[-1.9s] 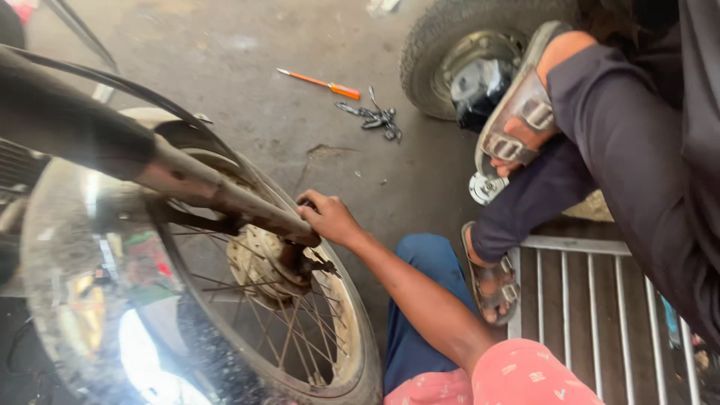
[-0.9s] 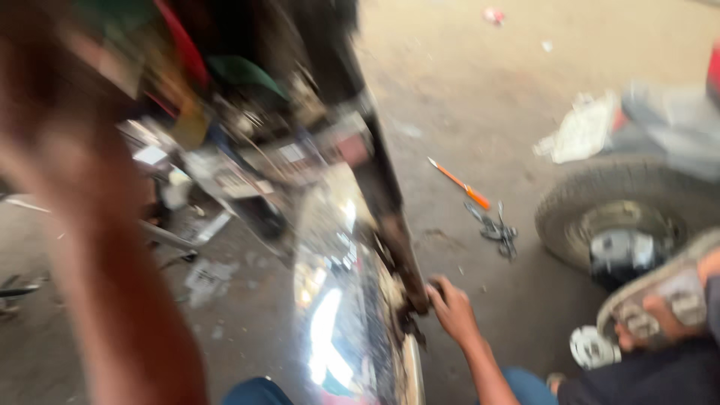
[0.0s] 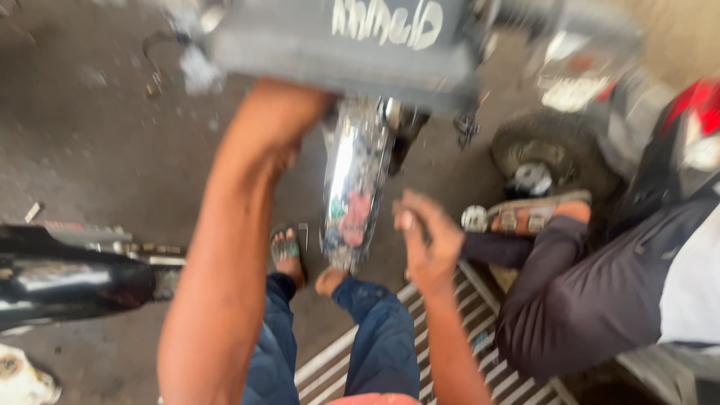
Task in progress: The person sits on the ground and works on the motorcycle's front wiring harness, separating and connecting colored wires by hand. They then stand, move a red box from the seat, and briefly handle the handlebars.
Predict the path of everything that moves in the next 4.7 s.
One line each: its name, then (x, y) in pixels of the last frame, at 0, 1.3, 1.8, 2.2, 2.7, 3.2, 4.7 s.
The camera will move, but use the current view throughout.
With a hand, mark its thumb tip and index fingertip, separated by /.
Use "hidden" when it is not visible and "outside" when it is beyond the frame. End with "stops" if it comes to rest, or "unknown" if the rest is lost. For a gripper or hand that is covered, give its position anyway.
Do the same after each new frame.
left hand: (336, 68)/(337, 72) (306, 82)/(310, 96) (328, 76)/(331, 86) (323, 99)/(325, 103) (319, 99)/(319, 100) (322, 83)/(326, 86) (254, 189)/(237, 161)
right hand: (406, 218)/(408, 200) (374, 105)/(384, 101) (389, 116)/(403, 121) (373, 126)/(381, 135) (374, 124)/(383, 149) (382, 174)/(416, 133) (569, 114)/(582, 69)

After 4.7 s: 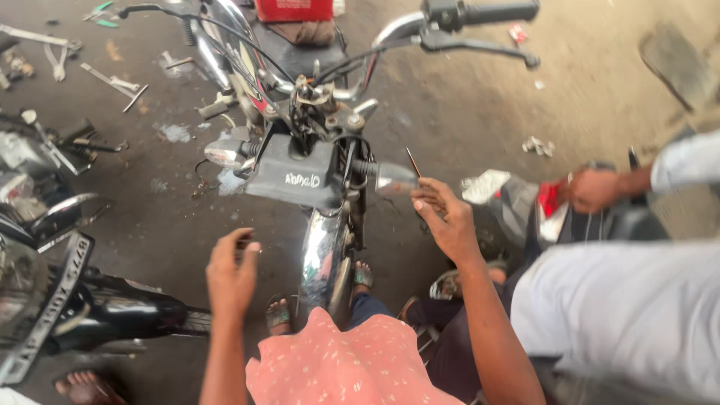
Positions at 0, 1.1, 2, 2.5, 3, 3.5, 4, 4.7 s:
red cardboard Hero parts box: (295, 9) (295, 9) (295, 9) (295, 9) (295, 9) (295, 9) outside (287, 2)
black cable with metal end: (362, 144) (332, 165) (343, 164) (337, 168) (330, 172) (323, 176) hidden hidden
left hand: (255, 246)/(248, 231) (392, 192)/(382, 180) (361, 172)/(365, 161) (336, 199)/(332, 190) (353, 207)/(337, 207) (385, 88)/(372, 85) (352, 26)/(343, 23) (287, 22)/(269, 23)
right hand: (419, 205)/(423, 184) (366, 180)/(359, 163) (399, 155)/(384, 149) (403, 116)/(385, 109) (449, 106)/(445, 111) (390, 58)/(388, 60) outside outside

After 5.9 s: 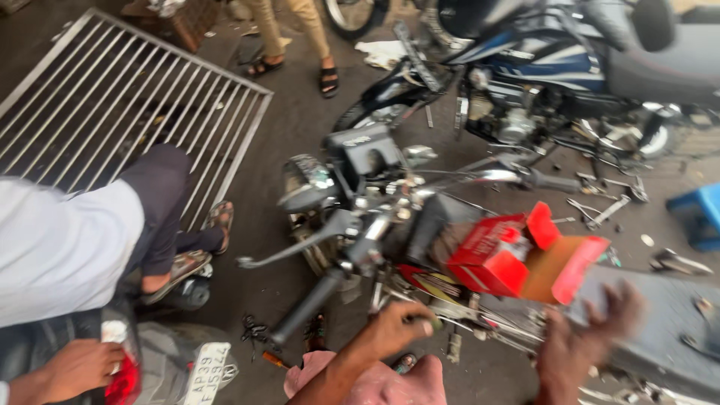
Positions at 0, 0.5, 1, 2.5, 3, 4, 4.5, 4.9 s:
left hand: (427, 322)/(431, 317) (375, 336)/(389, 317) (352, 332)/(363, 316) (348, 262)/(356, 267) (340, 252)/(338, 259) (328, 265)/(344, 259) (321, 242)/(326, 248) (334, 233)/(343, 237)
right hand: (543, 305)/(629, 292) (391, 337)/(403, 308) (370, 340)/(367, 323) (344, 310)/(353, 313) (348, 311)/(350, 305) (330, 299)/(336, 298) (324, 275)/(329, 266) (316, 270)/(332, 258)

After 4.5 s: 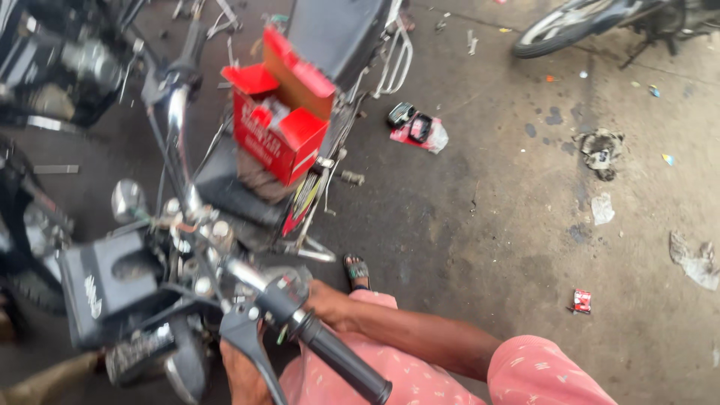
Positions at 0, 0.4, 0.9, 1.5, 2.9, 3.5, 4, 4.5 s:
black cable with metal end: (219, 283) (219, 283) (220, 283) (209, 292) hidden (232, 273) (233, 267) (229, 266)
left hand: (249, 314)/(255, 307) (237, 299)/(242, 287) (268, 301)/(268, 284) (267, 310)/(264, 294) (261, 271)/(266, 266) (274, 279)/(285, 269) (286, 274)/(289, 260) (284, 276)/(290, 262)
right hand: (288, 307)/(277, 301) (282, 318)/(269, 299) (312, 297)/(309, 283) (299, 295)/(293, 299) unknown

